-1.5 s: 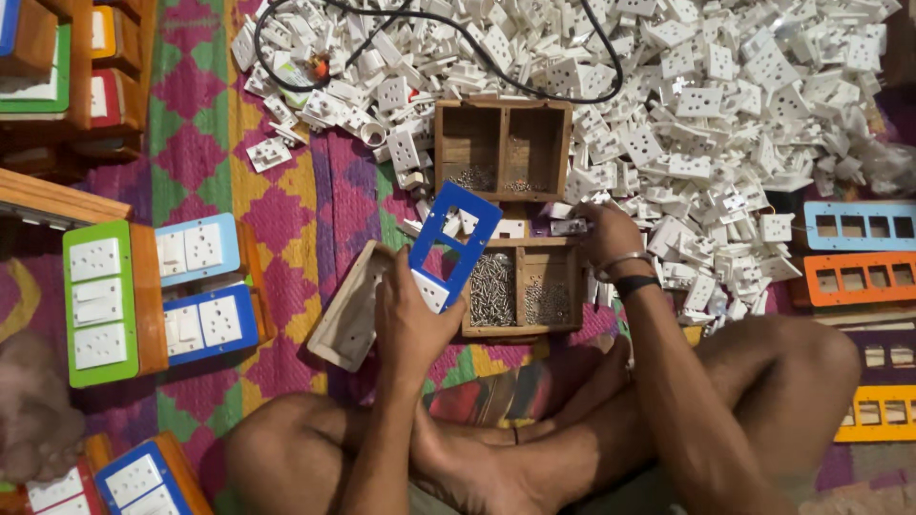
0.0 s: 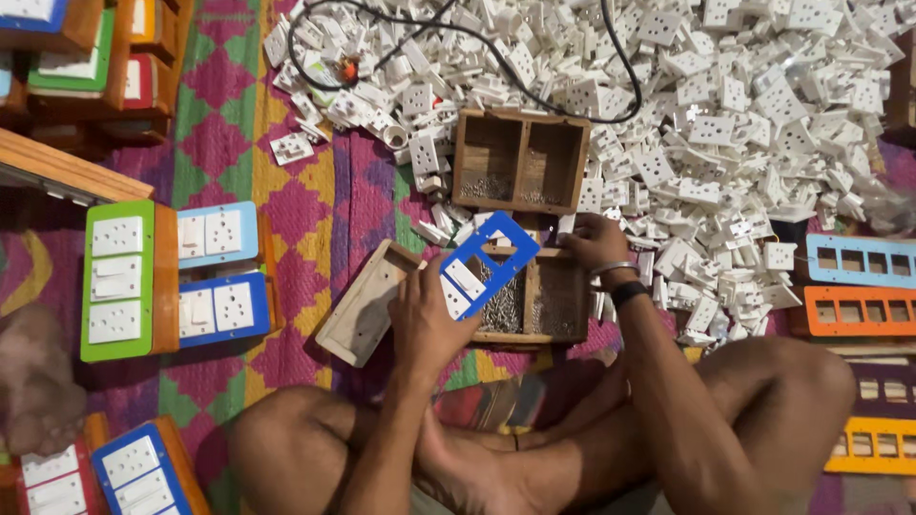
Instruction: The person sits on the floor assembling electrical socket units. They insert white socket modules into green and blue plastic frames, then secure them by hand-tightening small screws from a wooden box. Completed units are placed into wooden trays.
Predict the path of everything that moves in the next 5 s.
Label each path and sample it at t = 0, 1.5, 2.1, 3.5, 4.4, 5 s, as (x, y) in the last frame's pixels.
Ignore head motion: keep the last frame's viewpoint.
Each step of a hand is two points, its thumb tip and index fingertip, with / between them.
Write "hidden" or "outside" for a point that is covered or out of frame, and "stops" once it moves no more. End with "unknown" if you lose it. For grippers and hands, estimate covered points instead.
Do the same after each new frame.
blue plastic faceplate with socket: (482, 267) (498, 285) (482, 271) (494, 277) (490, 271) (468, 262)
white switch module: (465, 278) (481, 295) (464, 282) (474, 289) (470, 285) (449, 274)
white switch module: (565, 227) (490, 285) (475, 272) (482, 278) (479, 274) (460, 263)
left hand: (475, 310)/(443, 255) (460, 327)/(460, 264) (462, 310)/(436, 256) (467, 320)/(444, 265) (471, 319)/(440, 262) (459, 304)/(424, 257)
right hand: (562, 237)/(575, 227) (500, 300)/(503, 276) (504, 323)/(506, 309) (504, 290)/(504, 306) (502, 290)/(497, 299) (493, 316)/(487, 306)

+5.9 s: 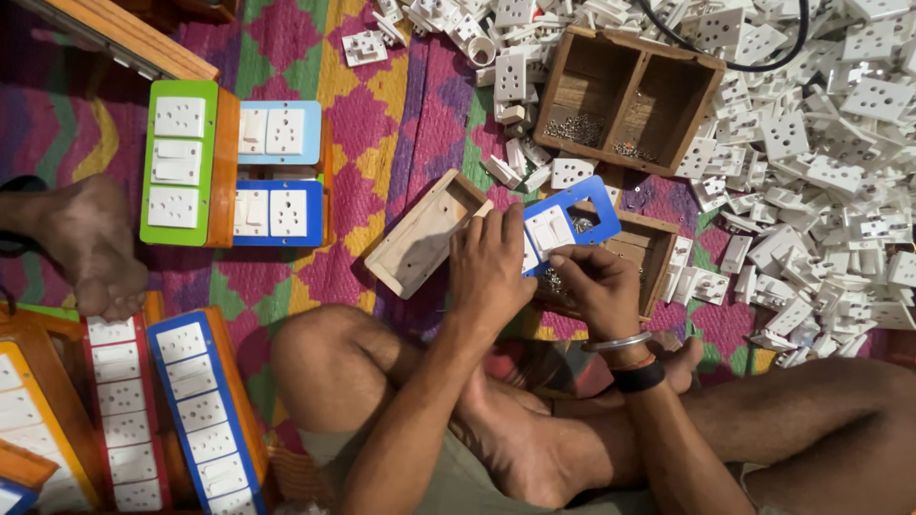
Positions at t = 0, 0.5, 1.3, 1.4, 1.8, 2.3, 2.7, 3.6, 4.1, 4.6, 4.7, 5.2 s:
blue plastic faceplate with socket: (561, 226) (563, 225) (563, 228) (565, 227) (565, 228) (546, 212) (552, 217) (578, 274) (579, 274) (558, 276) (553, 280) (550, 282)
white switch module: (541, 236) (543, 237) (543, 237) (545, 236) (545, 237) (526, 224) (532, 230) (563, 275) (561, 274) (552, 283) (547, 287) (544, 291)
white switch module: (557, 226) (559, 227) (559, 228) (560, 227) (560, 228) (542, 213) (548, 220) (578, 273) (579, 274) (566, 274) (562, 278) (558, 282)
left hand: (522, 272)/(514, 205) (529, 273)/(516, 207) (525, 273)/(516, 207) (526, 275)/(517, 206) (523, 274)/(519, 209) (531, 255)/(499, 198) (527, 263)/(505, 201) (537, 304)/(550, 234) (536, 307)/(547, 237) (555, 270)/(540, 246) (551, 260)/(541, 252) (552, 267)/(539, 259)
right hand: (559, 261)/(557, 253) (564, 260)/(568, 258) (567, 267)/(570, 264) (568, 266)/(565, 258) (560, 262)/(562, 256) (562, 274)/(574, 260) (576, 262)/(575, 253) (585, 258)/(591, 248) (588, 259)/(602, 230) (621, 252)/(605, 257) (616, 250)/(602, 256) (605, 252)/(597, 264)

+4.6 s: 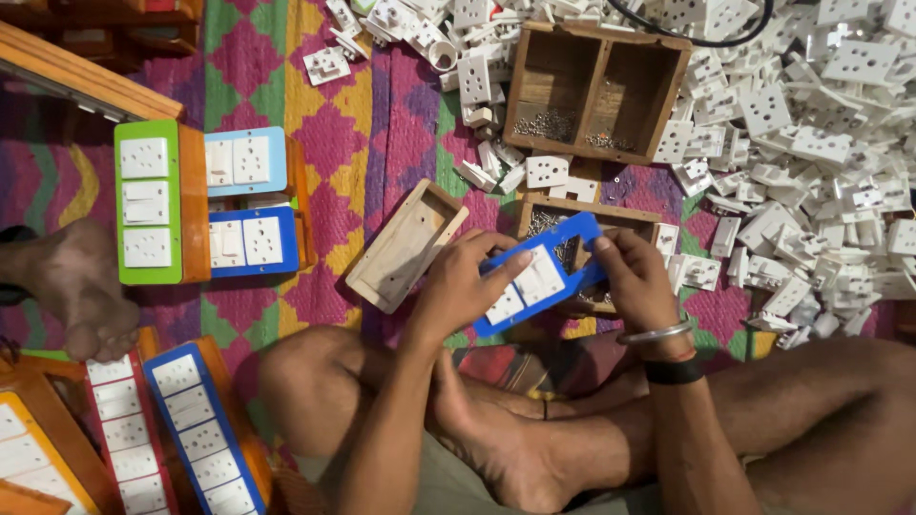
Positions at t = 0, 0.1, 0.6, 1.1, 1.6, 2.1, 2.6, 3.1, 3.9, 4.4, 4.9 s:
blue plastic faceplate with socket: (540, 273) (535, 277) (533, 280) (536, 283) (533, 285) (532, 285) (544, 237) (509, 213) (547, 248) (545, 262) (541, 254)
white switch module: (531, 282) (528, 286) (526, 289) (529, 293) (526, 295) (525, 296) (523, 247) (493, 229) (528, 260) (528, 273) (527, 262)
white switch module: (545, 272) (542, 276) (540, 279) (543, 283) (541, 287) (539, 286) (538, 238) (505, 216) (543, 251) stops
left hand: (533, 268)/(517, 245) (529, 258)/(521, 250) (531, 265)/(520, 258) (537, 268)/(525, 261) (534, 268)/(525, 265) (527, 265)/(524, 260) (531, 280)/(499, 204) (514, 255)/(465, 201) (495, 280)/(512, 216) (505, 292)/(515, 226) (530, 275)/(505, 234)
right hand: (602, 244)/(588, 250) (597, 243)/(584, 250) (586, 245)/(580, 257) (589, 249)/(583, 257) (589, 244)/(580, 253) (584, 245)/(577, 252) (621, 220)/(597, 226) (544, 271)/(542, 264) (541, 252)/(547, 244) (535, 251)/(550, 243) (591, 234)/(583, 240)

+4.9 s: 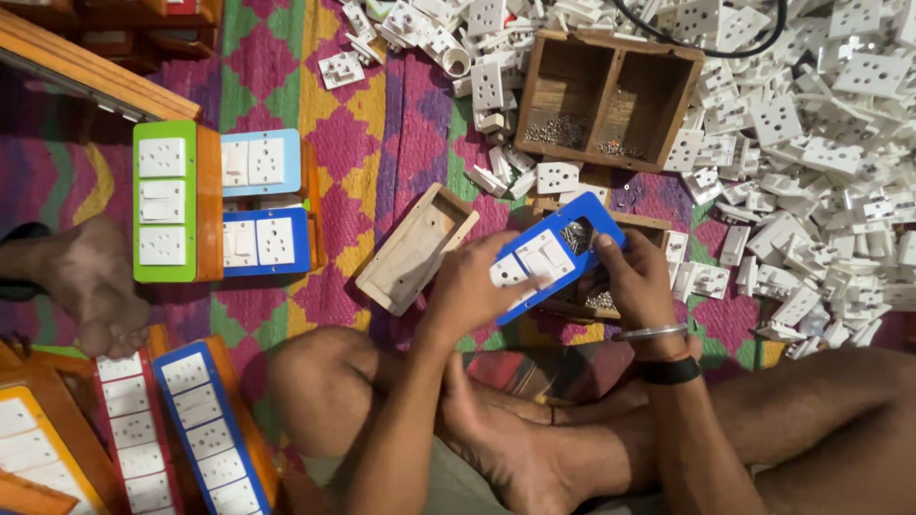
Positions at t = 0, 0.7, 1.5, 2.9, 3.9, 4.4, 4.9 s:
blue plastic faceplate with socket: (551, 256) (543, 266) (546, 263) (532, 200) (572, 241) (572, 250) (576, 248)
white switch module: (537, 265) (529, 275) (532, 272) (524, 212) (570, 249) (572, 260) (573, 258)
white switch module: (552, 253) (543, 263) (546, 260) (535, 195) (580, 229) (580, 239) (581, 239)
left hand: (541, 277)/(515, 236) (518, 257)/(516, 255) (521, 261)/(523, 252) (502, 237)/(516, 186) (518, 258)/(563, 245) (530, 266)/(567, 254) (534, 268)/(562, 257)
right hand: (601, 237)/(593, 243) (589, 245)/(583, 244) (596, 243)/(592, 245) (601, 284)/(595, 273) (584, 281)/(591, 283) (605, 264)/(604, 260) (603, 249)/(591, 253)

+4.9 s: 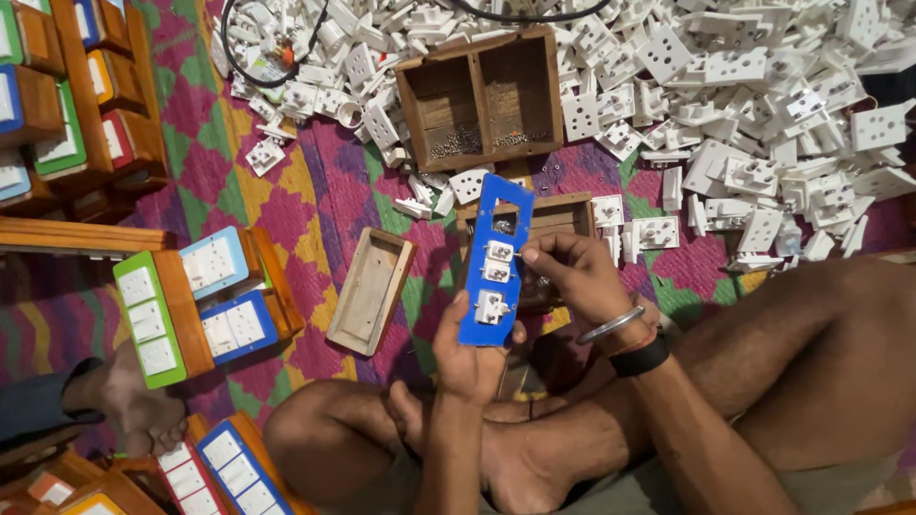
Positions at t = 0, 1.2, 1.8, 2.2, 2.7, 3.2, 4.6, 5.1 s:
blue plastic faceplate with socket: (497, 260) (493, 263) (488, 261) (488, 263) (488, 265) (488, 265) (476, 260) (467, 258)
white switch module: (497, 270) (493, 271) (488, 269) (488, 273) (487, 275) (488, 275) (475, 268) (466, 265)
white switch module: (499, 250) (497, 253) (491, 251) (491, 253) (489, 256) (490, 255) (475, 248) (467, 246)
left hand: (459, 292)/(489, 272) (452, 292)/(483, 276) (449, 292)/(479, 277) (449, 294)/(478, 279) (450, 295)/(480, 276) (455, 298)/(475, 263) (428, 290)/(463, 261) (425, 292)/(458, 268)
right hand: (529, 251)/(523, 257) (520, 242)/(530, 266) (512, 261)/(515, 251) (512, 262)/(515, 251) (512, 265)/(516, 248) (513, 265)/(515, 253) (534, 264)/(513, 255) (563, 271)/(566, 273)

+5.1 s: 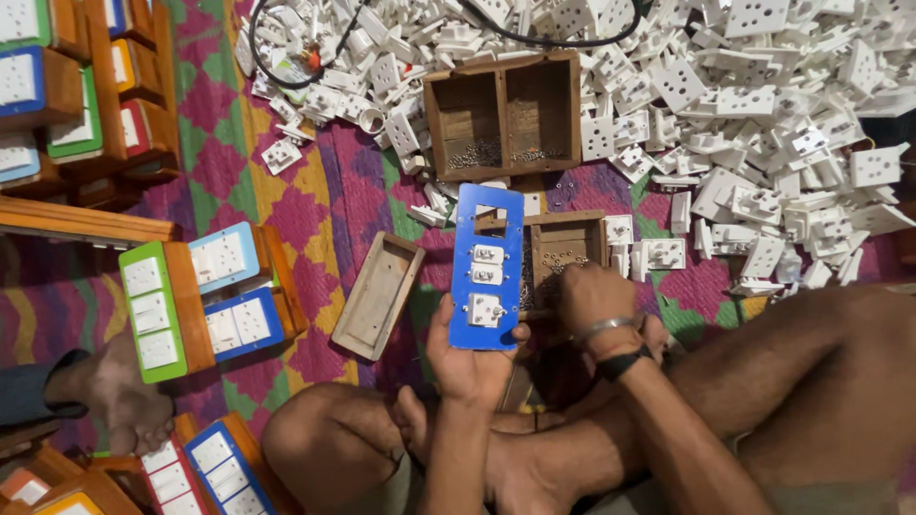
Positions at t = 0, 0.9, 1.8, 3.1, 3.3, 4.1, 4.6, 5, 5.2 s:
blue plastic faceplate with socket: (487, 266) (493, 269) (503, 268) (487, 272) (487, 270) (508, 265) (514, 263) (530, 281) (532, 281)
white switch module: (485, 273) (491, 277) (503, 275) (486, 276) (487, 276) (507, 267) (515, 267) (532, 287) (532, 288)
white switch module: (488, 255) (494, 256) (505, 256) (487, 258) (488, 256) (510, 247) (517, 248) (538, 270) (539, 271)
left hand: (444, 297)/(478, 275) (451, 297)/(480, 280) (464, 298)/(496, 284) (446, 297)/(481, 273) (449, 296)/(484, 273) (466, 287)/(496, 263) (478, 290)/(507, 272) (502, 301)/(521, 264) (504, 300)/(522, 259)
right hand: (574, 287)/(576, 290) (547, 279)/(551, 277) (531, 279)/(527, 281) (561, 278)/(534, 259) (562, 277)/(530, 264) (587, 279)/(588, 283) (589, 270)/(593, 264) (545, 260)/(542, 258) (547, 260)/(545, 259)

